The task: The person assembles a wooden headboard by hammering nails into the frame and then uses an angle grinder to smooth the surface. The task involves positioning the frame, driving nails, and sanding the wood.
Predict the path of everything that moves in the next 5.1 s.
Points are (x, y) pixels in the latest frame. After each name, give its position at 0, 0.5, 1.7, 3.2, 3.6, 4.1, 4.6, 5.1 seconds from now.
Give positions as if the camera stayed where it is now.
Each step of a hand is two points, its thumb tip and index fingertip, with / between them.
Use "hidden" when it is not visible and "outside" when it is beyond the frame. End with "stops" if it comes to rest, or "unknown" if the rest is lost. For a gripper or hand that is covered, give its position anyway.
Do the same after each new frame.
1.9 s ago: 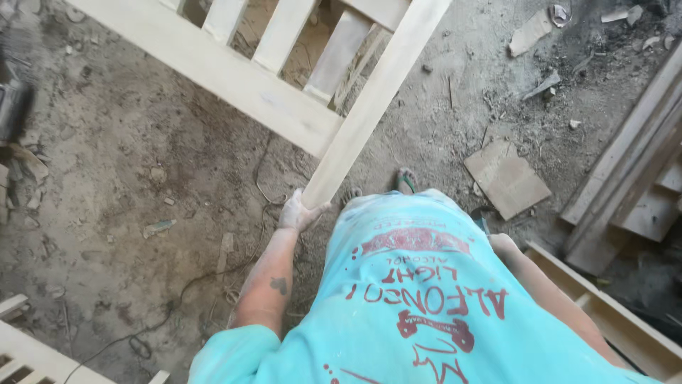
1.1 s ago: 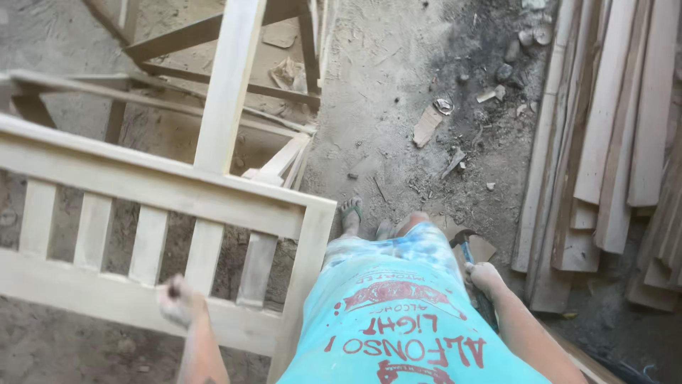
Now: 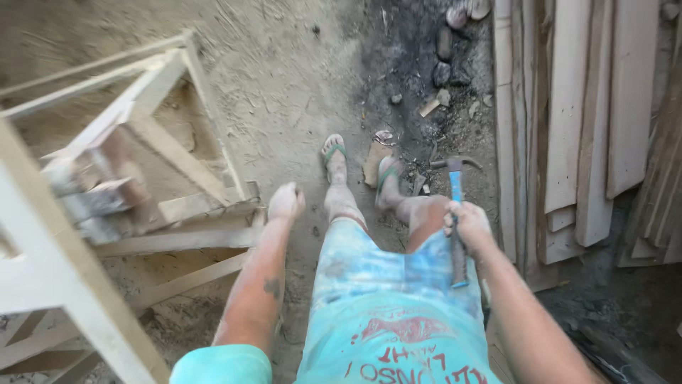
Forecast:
blue-handled claw hammer: (456, 203) (436, 172) (420, 149) (12, 163) (33, 163) (41, 167) (35, 173) (8, 159)
left hand: (304, 191)/(299, 192) (389, 141)/(386, 143) (393, 170)/(392, 163) (98, 192)/(111, 203) (95, 193)/(108, 203) (95, 200)/(103, 207) (99, 194)/(108, 204) (93, 192)/(105, 203)
right hand: (447, 199)/(444, 206) (433, 175)/(431, 182) (399, 172)/(408, 163) (4, 148)/outside (23, 144)/(15, 126) (29, 150)/(19, 134) (21, 151)/(11, 137) (10, 145)/(4, 125)

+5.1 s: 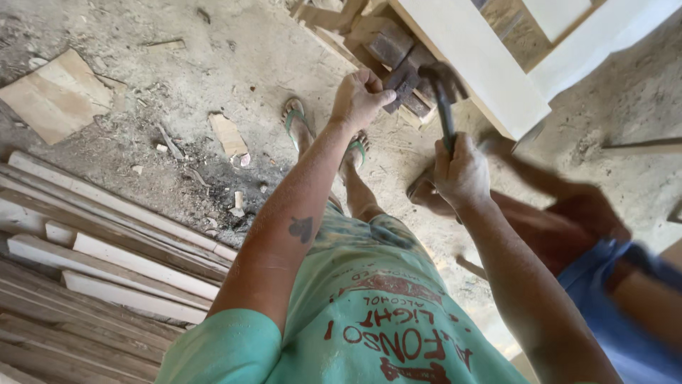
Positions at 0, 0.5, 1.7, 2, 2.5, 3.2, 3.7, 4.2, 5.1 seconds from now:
blue-handled claw hammer: (445, 119) (443, 121) (461, 125) (475, 148) (439, 117) outside outside hidden outside
left hand: (392, 97)/(379, 94) (394, 97)/(379, 96) (394, 100)/(379, 93) (393, 86)/(393, 91) (400, 90)/(391, 88) (252, 30)/(259, 28) outside outside outside
right hand: (441, 142)/(447, 153) (444, 143)/(447, 151) (452, 151)/(456, 161) (458, 152)/(464, 163) (438, 147)/(447, 154) (376, 28)/(384, 47) outside outside unknown

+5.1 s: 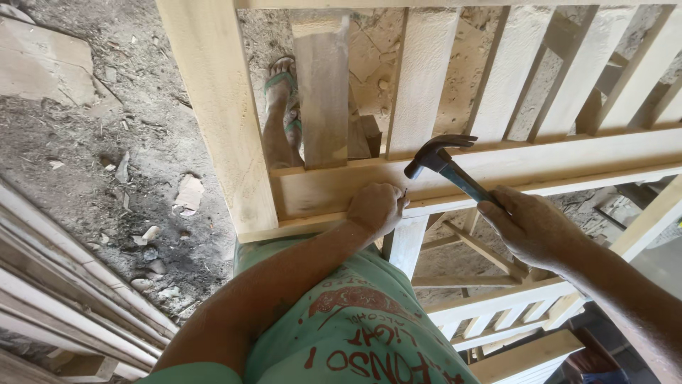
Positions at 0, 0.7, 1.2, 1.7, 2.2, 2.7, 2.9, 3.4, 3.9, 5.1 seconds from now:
blue-handled claw hammer: (465, 181) (449, 191) (455, 174) (500, 146) (454, 174) (463, 170) (470, 163) (460, 186) (575, 123) (511, 157)
left hand: (409, 200)/(398, 203) (405, 198)/(395, 203) (405, 197)/(397, 201) (388, 212)/(384, 212) (378, 215)/(373, 217) (377, 211)/(371, 214) (378, 213)/(373, 216) (378, 215)/(372, 216) (379, 217)/(372, 219) (377, 206)/(371, 208)
right hand: (480, 205)/(494, 222) (474, 202)/(485, 219) (477, 199)/(486, 213) (492, 181)/(496, 199) (486, 186)/(498, 208) (492, 188)/(497, 202) (496, 193)/(499, 206) (486, 206)/(492, 220) (514, 178)/(514, 184) (491, 222)/(491, 221)

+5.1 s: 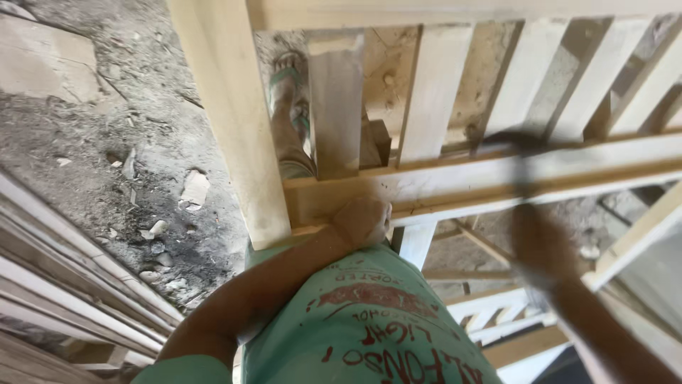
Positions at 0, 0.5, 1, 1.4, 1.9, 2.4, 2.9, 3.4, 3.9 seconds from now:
slatted wooden headboard frame: (469, 179) (469, 179) (469, 179) (469, 179) (469, 179) (469, 179) (428, 193) (305, 173) (382, 165)
blue-handled claw hammer: (522, 181) (454, 219) (523, 169) (534, 165) (451, 222) (479, 228) (422, 311) (398, 303) (355, 326)
left hand: (387, 219)/(382, 221) (387, 229)/(381, 227) (387, 226)/(382, 227) (388, 228)/(385, 228) (386, 230)/(383, 228) (351, 241)/(350, 241) (264, 218)/(257, 198) (266, 222)/(263, 195) (253, 194)/(259, 179)
right hand: (498, 243)/(498, 242) (493, 237)/(499, 239) (518, 216)/(511, 228) (508, 207)/(507, 219) (476, 232)/(486, 242) (481, 268)/(485, 271) (419, 299)/(416, 302) (403, 293)/(402, 301) (357, 327)/(345, 317)

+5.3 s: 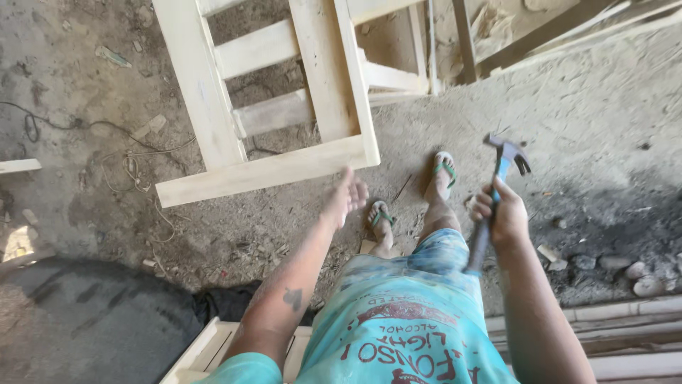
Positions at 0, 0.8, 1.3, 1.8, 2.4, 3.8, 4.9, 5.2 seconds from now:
slatted wooden headboard frame: (320, 69) (314, 0) outside outside outside (260, 101) (51, 23) outside
blue-handled claw hammer: (497, 190) (570, 120) (582, 6) outside outside hidden (392, 81) hidden
left hand: (350, 173)/(358, 183) (367, 103)/(353, 84) (368, 105)/(347, 81) (366, 82)/(345, 79) (357, 50)/(323, 54) (236, 193)/(202, 165) (174, 205)/(168, 175) (159, 198)/(160, 170)
right hand: (504, 185)/(497, 198) (571, 124)/(567, 131) (580, 64)/(586, 71) outside outside (386, 143)/(388, 147) (348, 137)/(370, 144) (243, 144)/(253, 122)

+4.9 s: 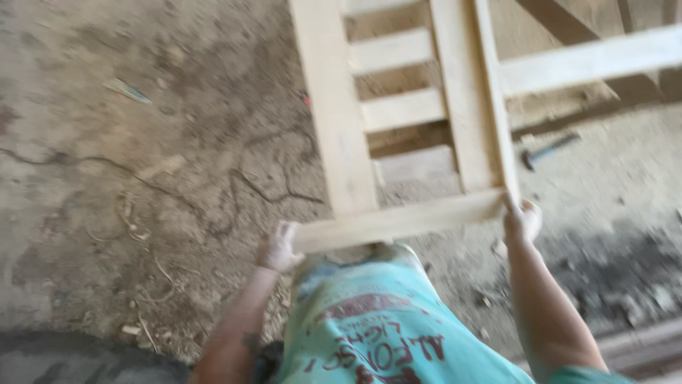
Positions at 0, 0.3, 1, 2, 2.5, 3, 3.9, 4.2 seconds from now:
slatted wooden headboard frame: (448, 96) (149, 130) hidden hidden outside stops
left hand: (303, 254)/(298, 223) (288, 248)/(285, 218) (65, 272)/(67, 276) outside outside outside outside outside
right hand: (498, 191)/(508, 198) (393, 194)/(408, 175) (158, 160)/(173, 161) outside unknown

